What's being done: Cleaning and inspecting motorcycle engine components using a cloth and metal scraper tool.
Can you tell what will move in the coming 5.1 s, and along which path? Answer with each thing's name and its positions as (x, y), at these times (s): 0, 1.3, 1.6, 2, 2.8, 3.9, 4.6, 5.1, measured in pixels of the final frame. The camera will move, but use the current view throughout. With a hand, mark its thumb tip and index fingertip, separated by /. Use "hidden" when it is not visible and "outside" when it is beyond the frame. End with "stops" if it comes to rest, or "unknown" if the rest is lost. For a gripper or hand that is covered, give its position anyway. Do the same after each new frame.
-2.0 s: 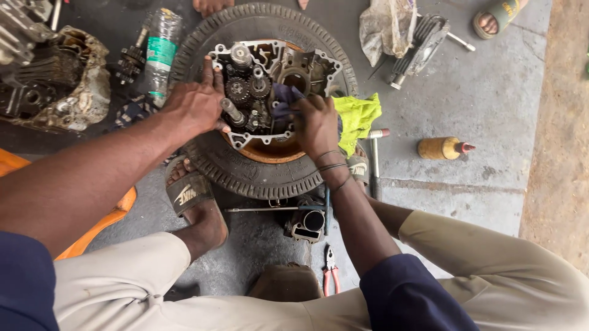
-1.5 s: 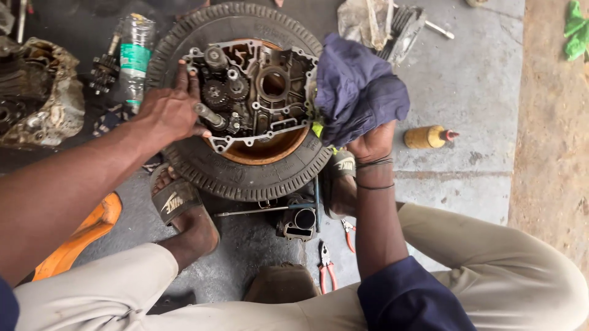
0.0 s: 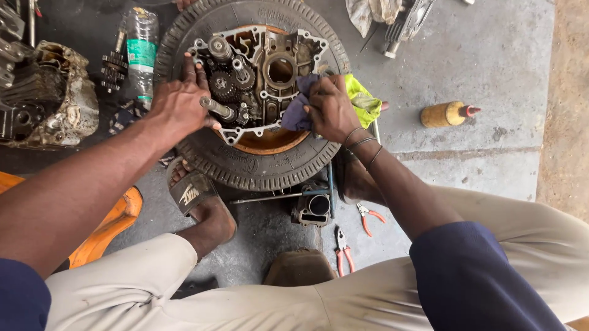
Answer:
navy and neon yellow cloth: (354, 101) (355, 93) (357, 90) (356, 93) (363, 100) (303, 179) (297, 181) (288, 185)
left hand: (206, 115)/(197, 63) (212, 131)/(194, 63) (208, 114)/(200, 81) (210, 119)/(193, 60) (196, 114)/(179, 68) (275, 152)/(283, 128) (298, 159)/(285, 141) (294, 164)/(276, 156)
right hand: (307, 111)/(309, 108) (298, 81)/(299, 71) (305, 82)/(297, 61) (294, 82)/(295, 75) (316, 97)/(310, 86) (325, 163)/(327, 135) (327, 149)/(325, 140) (291, 163)/(287, 162)

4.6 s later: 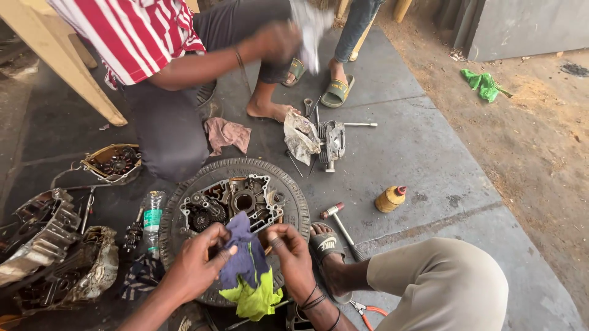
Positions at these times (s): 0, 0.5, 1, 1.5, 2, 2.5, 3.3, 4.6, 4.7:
navy and neon yellow cloth: (247, 268) (243, 274) (258, 245) (231, 259) (254, 257) (263, 264) (258, 282) (263, 261) (269, 259)
left hand: (238, 249)/(229, 240) (241, 255)/(228, 253) (236, 254)/(225, 247) (218, 220)/(212, 220) (274, 272)/(275, 264) (304, 315)/(299, 301) (246, 280)/(239, 250) (246, 227)/(238, 229) (251, 238)/(247, 235)
right hand: (266, 239)/(264, 233) (242, 257)/(242, 257) (284, 225)/(281, 219) (254, 258)/(248, 253) (254, 271)/(249, 266) (275, 276)/(271, 270) (257, 328)/(248, 314) (307, 249)/(299, 238) (310, 247)/(302, 237)

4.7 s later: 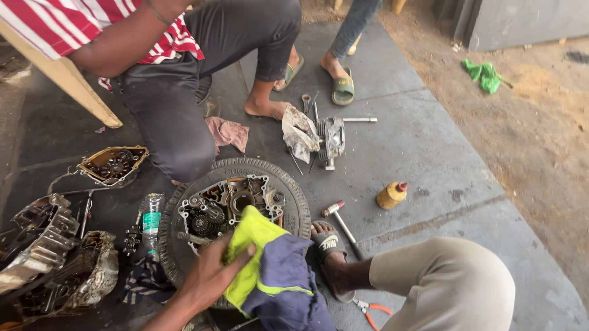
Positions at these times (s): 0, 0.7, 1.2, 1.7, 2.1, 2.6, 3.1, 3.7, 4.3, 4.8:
navy and neon yellow cloth: (271, 271) (271, 280) (250, 257) (235, 295) (236, 286) (243, 291) stops
left hand: (251, 252)/(248, 249) (242, 281)/(242, 269) (232, 256)/(217, 262) (224, 295)/(212, 285) (218, 302)/(210, 296) (229, 311)/(220, 305) (212, 310)/(218, 309) (225, 309)/(220, 304) (224, 309)/(219, 303) (211, 306)/(219, 301)
right hand: (313, 257)/(305, 247) (282, 231)/(274, 225) (349, 214)/(333, 209) (393, 232)/(319, 199) (387, 233)/(317, 202) (395, 226)/(330, 191) (459, 221)/(386, 159) (413, 217)/(347, 176) (329, 225)/(300, 208) (380, 233)/(337, 183)

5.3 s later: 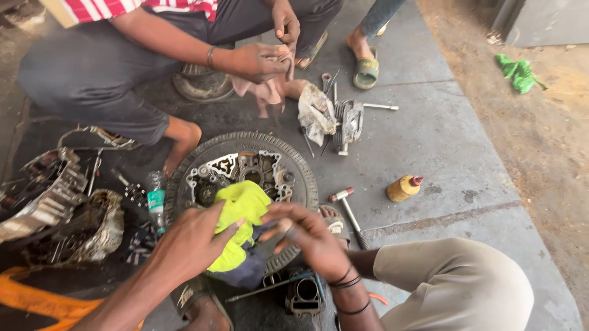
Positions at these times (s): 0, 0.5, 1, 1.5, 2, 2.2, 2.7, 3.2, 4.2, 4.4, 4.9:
navy and neon yellow cloth: (239, 232) (273, 224) (255, 222) (259, 220) (236, 265) (233, 296) (234, 268) (251, 255) (263, 234) (261, 235) (248, 232)
left hand: (239, 225)/(224, 208) (268, 238)/(265, 227) (286, 235)/(277, 213) (285, 228)/(269, 190) (240, 241)/(250, 238) (247, 255)/(255, 242) (250, 248)/(257, 230) (258, 221)/(258, 216) (257, 227)/(252, 205) (257, 223)/(253, 204) (243, 216)/(237, 196)
right hand: (282, 225)/(270, 207) (294, 225)/(276, 209) (271, 231)/(269, 218) (259, 244)/(257, 223) (347, 177)/(340, 179) (335, 169)/(331, 174) (327, 177)/(312, 185) (262, 238)/(256, 234) (281, 216)/(275, 210) (284, 210)/(278, 202) (260, 239)/(255, 217)

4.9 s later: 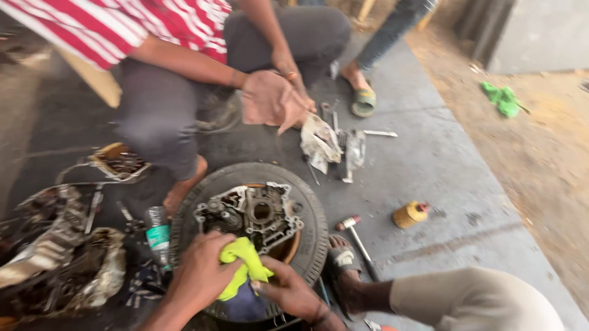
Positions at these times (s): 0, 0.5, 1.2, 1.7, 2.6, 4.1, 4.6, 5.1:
navy and neon yellow cloth: (244, 274) (253, 282) (233, 307) (230, 299) (236, 304) (178, 264) (177, 273) (189, 307)
flat metal scraper blade: hidden hidden hidden hidden hidden (220, 216) (199, 263) (224, 270)
left hand: (238, 258)/(232, 236) (245, 290)/(244, 266) (235, 323)/(229, 290) (213, 294)/(221, 287) (206, 287)/(217, 279) (168, 237)/(175, 227) (160, 253)/(173, 253) (184, 266)/(204, 276)
right hand: (256, 281)/(250, 257) (303, 252)/(299, 245) (237, 288)/(240, 292) (241, 292)/(236, 286) (278, 155)/(275, 181) (212, 206)/(205, 210) (194, 236)/(198, 239) (237, 229)/(234, 233)

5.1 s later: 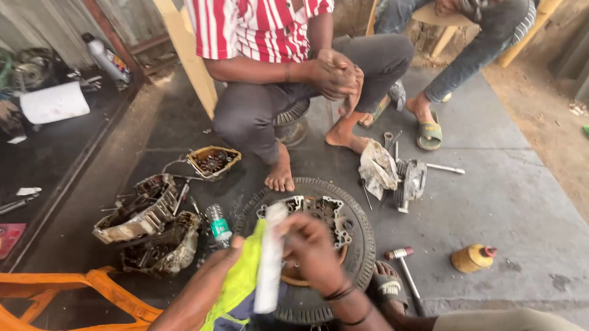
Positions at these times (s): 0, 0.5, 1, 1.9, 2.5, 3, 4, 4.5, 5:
navy and neon yellow cloth: (237, 283) (255, 284) (275, 310) (293, 303) (264, 279) (246, 321) (226, 271) stops
flat metal scraper blade: (270, 259) (245, 265) (276, 286) (294, 265) (278, 274) (325, 235) (278, 180) (266, 186) (266, 192)
left hand: (240, 247)/(253, 263) (254, 267)/(254, 268) (277, 287)/(271, 287) (277, 293)/(281, 285) (272, 258)/(268, 263) (241, 274)/(240, 296) (266, 263)/(252, 261) (267, 258)/(262, 261) (270, 259)/(266, 263)
right hand: (287, 227)/(283, 230) (399, 197)/(365, 187) (305, 248)/(278, 239) (306, 225)/(304, 228) (303, 231)/(301, 240) (353, 204)/(349, 210) (277, 174)/(276, 175) (265, 188)/(265, 185) (267, 191)/(273, 190)

